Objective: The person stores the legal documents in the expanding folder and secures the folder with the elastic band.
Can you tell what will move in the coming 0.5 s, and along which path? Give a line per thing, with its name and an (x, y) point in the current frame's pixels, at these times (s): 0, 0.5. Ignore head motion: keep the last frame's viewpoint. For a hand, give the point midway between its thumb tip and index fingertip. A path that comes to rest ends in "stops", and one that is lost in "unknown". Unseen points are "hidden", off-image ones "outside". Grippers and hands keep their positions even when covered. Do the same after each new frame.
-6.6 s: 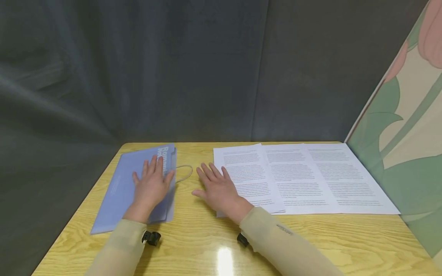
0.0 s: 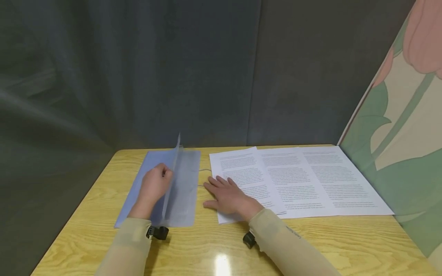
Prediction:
right hand: (209, 193) (216, 183)

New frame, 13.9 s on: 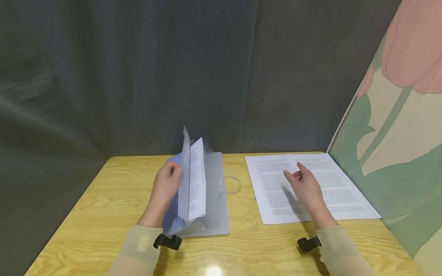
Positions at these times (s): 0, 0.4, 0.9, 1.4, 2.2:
right hand: (297, 168) (306, 172) (311, 177) (309, 184) (307, 184)

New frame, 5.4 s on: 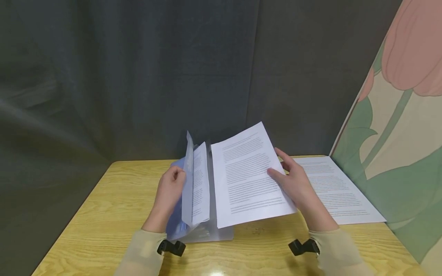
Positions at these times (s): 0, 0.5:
printed white document: (249, 176) (239, 177)
right hand: (277, 159) (265, 157)

